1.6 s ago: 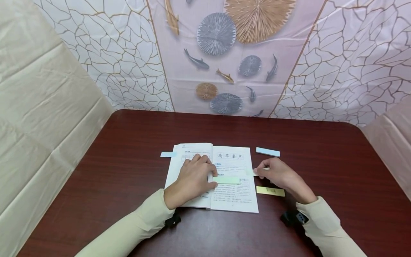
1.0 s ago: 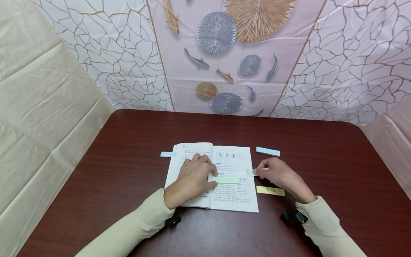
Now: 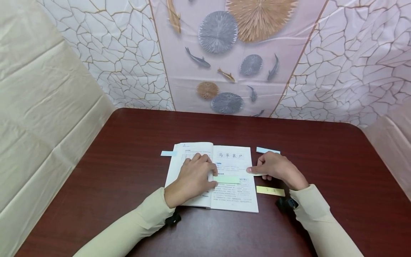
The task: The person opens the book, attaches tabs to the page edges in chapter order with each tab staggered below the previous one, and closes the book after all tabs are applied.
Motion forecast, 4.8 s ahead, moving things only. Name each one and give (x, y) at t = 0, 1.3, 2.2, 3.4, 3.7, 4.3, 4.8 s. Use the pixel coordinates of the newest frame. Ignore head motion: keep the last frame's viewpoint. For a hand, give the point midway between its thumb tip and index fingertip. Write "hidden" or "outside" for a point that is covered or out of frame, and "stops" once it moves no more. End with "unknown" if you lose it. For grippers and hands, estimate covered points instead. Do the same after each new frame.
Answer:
green sticky note pad: (227, 179) (226, 181) (265, 164) (278, 169) stops
left hand: (220, 180) (221, 182) (222, 183) (222, 186) (222, 189) (223, 190) (222, 181)
right hand: (257, 173) (233, 182) (266, 166) (263, 154) (246, 154) (245, 157) (249, 146)

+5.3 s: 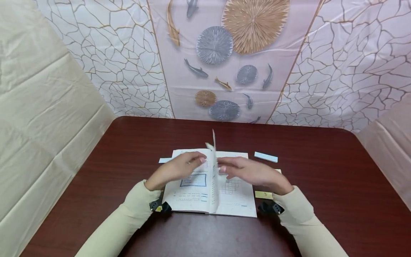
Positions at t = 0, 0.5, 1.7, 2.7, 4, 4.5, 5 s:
single green sticky tab: (210, 147) (172, 161) (166, 173) stops
left hand: (209, 159) (190, 146) (181, 160) (208, 174) unknown
right hand: (222, 163) (205, 181) (206, 183) (211, 183) (238, 162) (240, 152) (227, 152)

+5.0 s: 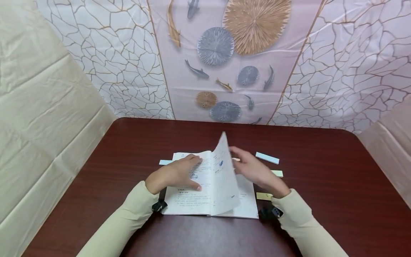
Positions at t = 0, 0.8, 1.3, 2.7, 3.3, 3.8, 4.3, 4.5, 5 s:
left hand: (206, 172) (192, 144) (189, 155) (207, 174) (209, 176) (209, 179) stops
right hand: (228, 153) (206, 182) (204, 184) (209, 187) (226, 170) (240, 166) (239, 166) (239, 167) (240, 163)

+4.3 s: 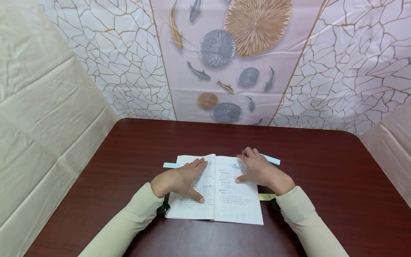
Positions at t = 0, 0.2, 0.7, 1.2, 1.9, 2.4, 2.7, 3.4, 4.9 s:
left hand: (210, 179) (210, 179) (210, 180) (209, 171) (196, 159) (187, 164) (188, 161) (209, 177) (209, 178)
right hand: (240, 167) (240, 168) (241, 164) (238, 140) (210, 181) (207, 185) (208, 186) (209, 186) (239, 166)

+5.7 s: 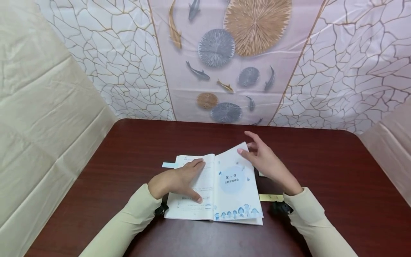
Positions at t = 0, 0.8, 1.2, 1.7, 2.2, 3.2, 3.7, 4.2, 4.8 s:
left hand: (209, 179) (199, 164) (196, 152) (194, 160) (188, 149) (207, 176) stops
right hand: (244, 143) (211, 183) (208, 187) (207, 187) (208, 190) (209, 188) (236, 167) (239, 166) (241, 160)

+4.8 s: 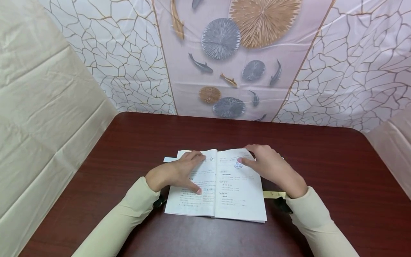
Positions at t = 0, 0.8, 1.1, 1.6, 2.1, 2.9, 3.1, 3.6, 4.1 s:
left hand: (209, 173) (207, 167) (204, 160) (192, 147) (193, 155) (198, 156) (206, 171) (209, 175) (209, 175)
right hand: (244, 158) (217, 175) (213, 180) (212, 181) (211, 182) (211, 184) (211, 184) (213, 182) (236, 163)

